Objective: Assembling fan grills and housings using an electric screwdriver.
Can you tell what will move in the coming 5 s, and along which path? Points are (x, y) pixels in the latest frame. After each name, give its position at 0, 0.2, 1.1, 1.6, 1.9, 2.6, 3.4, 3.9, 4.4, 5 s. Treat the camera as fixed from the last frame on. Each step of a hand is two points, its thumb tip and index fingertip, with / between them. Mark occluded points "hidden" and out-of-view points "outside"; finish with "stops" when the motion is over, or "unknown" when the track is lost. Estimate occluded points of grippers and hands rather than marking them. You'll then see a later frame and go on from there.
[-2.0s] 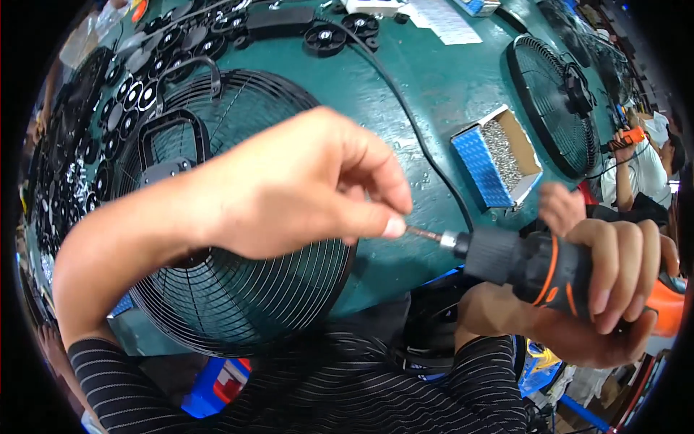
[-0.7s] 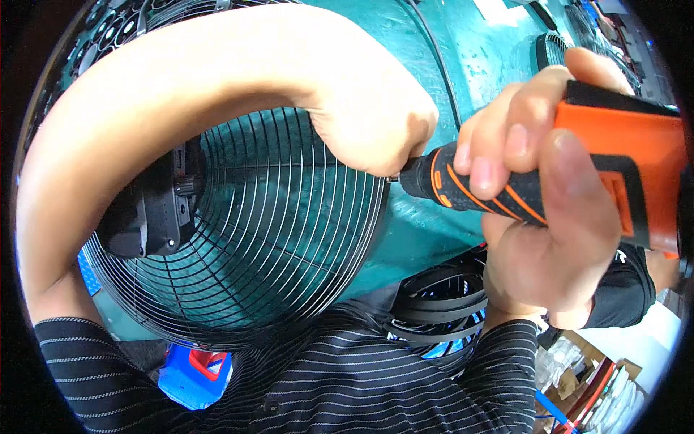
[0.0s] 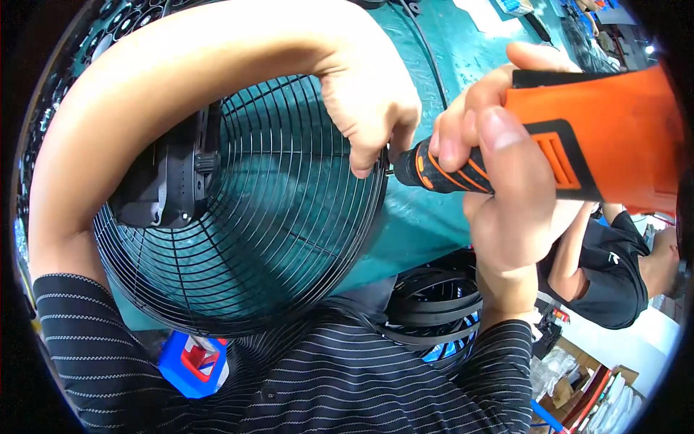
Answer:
orange and black electric screwdriver: (548, 146) (544, 182) (542, 233) (567, 201) (531, 239) (470, 211) (454, 227) (463, 220) (461, 211) (455, 213)
black round fan grill with motor housing: (239, 190) (237, 186) (239, 187) (241, 177) (303, 183) (224, 166) (221, 136) (216, 121) stops
small silver screw: (388, 171) (386, 172) (380, 174) (424, 188) (448, 196) (416, 158) (384, 124) hidden hidden hidden
left hand: (364, 179)/(397, 172) (358, 176)/(386, 171) (353, 169)/(376, 163) (348, 150)/(410, 108) (290, 337)/(298, 244) (254, 331)/(197, 298) (258, 282)/(211, 241) (267, 295)/(223, 249) (74, 257)/(73, 255) (69, 258)/(66, 252)
right hand: (492, 103)/(501, 24) (507, 147)/(534, 53) (436, 189)/(523, 83) (571, 179)/(578, 118) (528, 228)/(528, 191) (461, 225)/(461, 194) (482, 209)/(466, 177) (488, 201)/(470, 175) (466, 201)/(457, 178) (459, 199)/(452, 176)

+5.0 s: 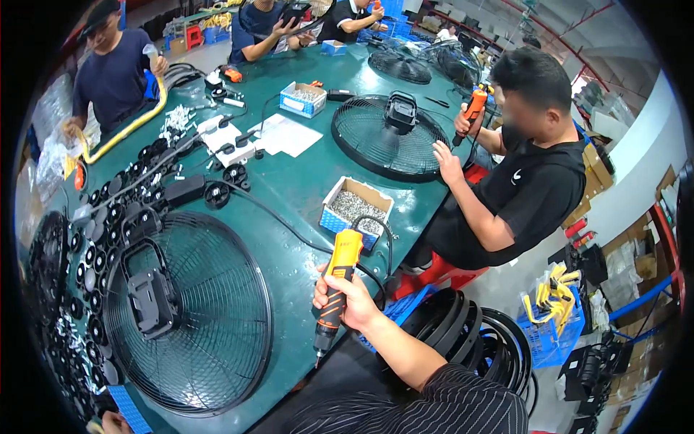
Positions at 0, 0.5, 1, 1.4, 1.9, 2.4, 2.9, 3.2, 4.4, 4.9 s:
orange and black electric screwdriver: (337, 288) (354, 316) (347, 361) (342, 381) (289, 367) (258, 356) (236, 356) (224, 356) (233, 369) (226, 373)
black round fan grill with motor housing: (182, 311) (182, 311) (182, 311) (182, 311) (182, 311) (182, 311) (182, 311) (182, 311) hidden (197, 341)
small silver screw: hidden hidden hidden hidden (277, 360) (248, 364) (245, 364) (225, 372) hidden hidden
left hand: (121, 424)/(118, 421) outside (260, 421)/(264, 418) (278, 406)/(292, 401) (274, 367)/(283, 360) (273, 364)/(286, 354) (279, 368)/(286, 351) (281, 373)/(282, 357) unknown
right hand: (329, 278)/(321, 268) (354, 321)/(328, 286) (348, 391)/(324, 343) (370, 397)/(366, 349) (299, 395)/(290, 344) (259, 379)/(242, 326) (231, 376)/(209, 323) (214, 366)/(196, 319) (223, 383)/(200, 331) (223, 390)/(196, 349)

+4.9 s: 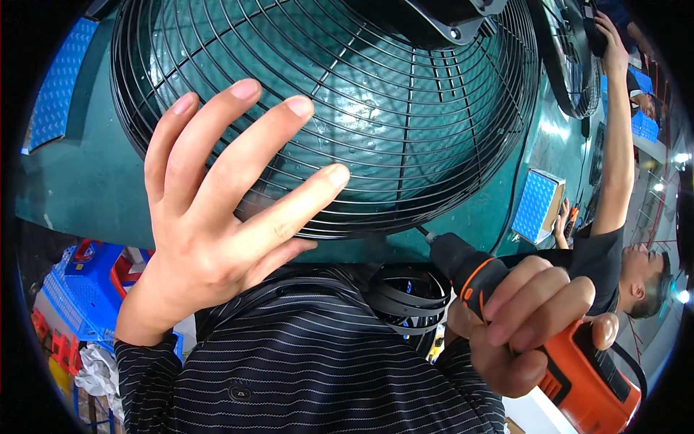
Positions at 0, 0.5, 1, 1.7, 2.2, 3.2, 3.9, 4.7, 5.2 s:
orange and black electric screwdriver: (531, 323) (540, 323) (512, 273) (531, 302) (541, 287) (506, 353) (504, 363) (481, 362) (462, 358)
black round fan grill with motor housing: (347, 71) (351, 67) (355, 53) (379, 83) (379, 83) (379, 83) (379, 83) (379, 83) (361, 93)
small silver screw: hidden hidden hidden hidden hidden (349, 311) (370, 293) (341, 250) (353, 258)
left hand: (308, 244)/(322, 176) (307, 244)/(321, 176) (161, 171)/(208, 46) unknown
right hand: (536, 373)/(613, 321) (514, 372)/(612, 318) (525, 270)/(539, 233) (535, 281)/(556, 266) (544, 275)/(561, 264) (545, 382)/(576, 327) (523, 408)/(570, 360) (470, 432)/(566, 376) (481, 430)/(582, 373)

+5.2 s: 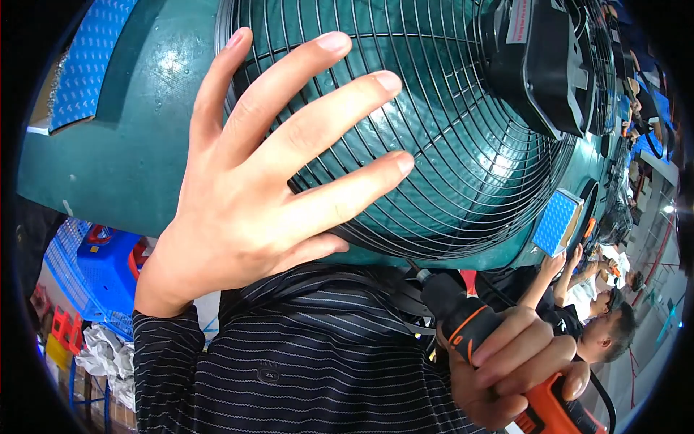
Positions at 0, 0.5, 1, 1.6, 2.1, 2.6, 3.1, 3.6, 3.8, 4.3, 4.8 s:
orange and black electric screwdriver: (504, 358) (496, 354) (560, 342) (558, 301) (560, 298) (556, 313) (529, 356) (513, 365) (506, 368) (499, 368) (499, 379)
black round fan grill with motor housing: (423, 109) (424, 107) (447, 85) (444, 107) stops
small silver screw: (418, 269) (423, 275) (428, 279) hidden hidden hidden hidden hidden hidden hidden hidden
small silver screw: hidden hidden hidden hidden hidden hidden hidden (379, 318) (370, 320) (367, 317) (373, 294)
left hand: (356, 251)/(375, 166) (331, 237)/(376, 166) (319, 243)/(405, 186) unknown
right hand: (516, 416)/(591, 372) (492, 423)/(573, 404) (564, 348)/(587, 321) (568, 283)/(578, 279) (569, 282)/(584, 276) (572, 310)/(576, 295) (569, 385)/(592, 342) (546, 397)/(576, 353) (540, 397)/(575, 351) (530, 397)/(568, 352) (504, 418)/(568, 380)

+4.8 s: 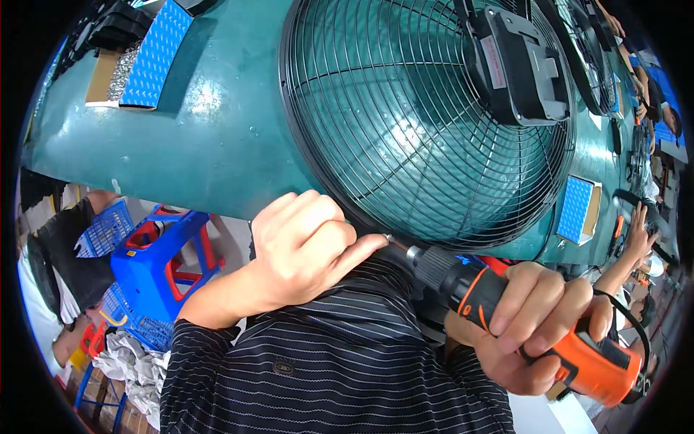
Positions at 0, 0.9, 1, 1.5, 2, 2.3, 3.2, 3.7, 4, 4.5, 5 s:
orange and black electric screwdriver: (526, 323) (516, 260) (513, 261) (483, 282) (442, 327) (439, 340) (438, 360) (536, 362) (530, 365) (510, 304) (549, 328)
black round fan grill with motor housing: (439, 106) (441, 109) (440, 110) (440, 108) (436, 108) (434, 107) (426, 106) (453, 82) (477, 76) (444, 74) (484, 115)
small silver screw: (388, 238) (356, 223) (355, 224) (337, 225) hidden hidden hidden hidden hidden hidden hidden
left hand: (375, 247)/(339, 243) (349, 186)/(382, 144) (356, 182)/(382, 145) (375, 173)/(385, 157) (373, 171)/(385, 160) (375, 172)/(387, 162) (370, 171)/(378, 158) (333, 212)/(393, 151) (338, 211)/(393, 150) (343, 203)/(389, 152) (328, 219)/(354, 182)
right hand: (541, 373)/(604, 312) (564, 325)/(607, 204) (565, 325)/(611, 198) (515, 357)/(605, 209) (429, 382)/(564, 292) (430, 397)/(559, 341) (410, 431)/(528, 393) outside/(569, 324) (561, 420)/(535, 329) (447, 277)/(530, 251) (557, 348)/(591, 289)

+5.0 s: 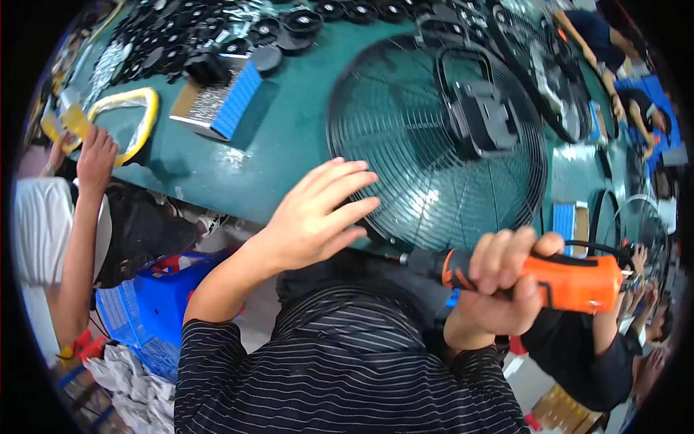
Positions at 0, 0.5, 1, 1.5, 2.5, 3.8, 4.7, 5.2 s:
orange and black electric screwdriver: (518, 275) (522, 247) (512, 235) (510, 233) (506, 228) (467, 245) (530, 243) (477, 268)
black round fan grill with motor housing: (442, 146) (474, 155) (492, 142) (483, 146) (502, 151) (409, 150) (447, 148) (489, 137)
left hand: (356, 235)/(376, 203) (353, 260)/(371, 247) (365, 259)/(366, 249) (377, 258)/(373, 249) (373, 254)/(390, 241) (367, 232)/(399, 197) (368, 251)/(384, 244) (366, 261)/(373, 250)
right hand: (528, 285)/(546, 242) (548, 235)/(540, 211) (502, 229)/(503, 205) (500, 227)/(499, 206) (492, 226)/(492, 208) (499, 268)/(513, 197) (507, 254)/(511, 225) (464, 276)/(489, 243)

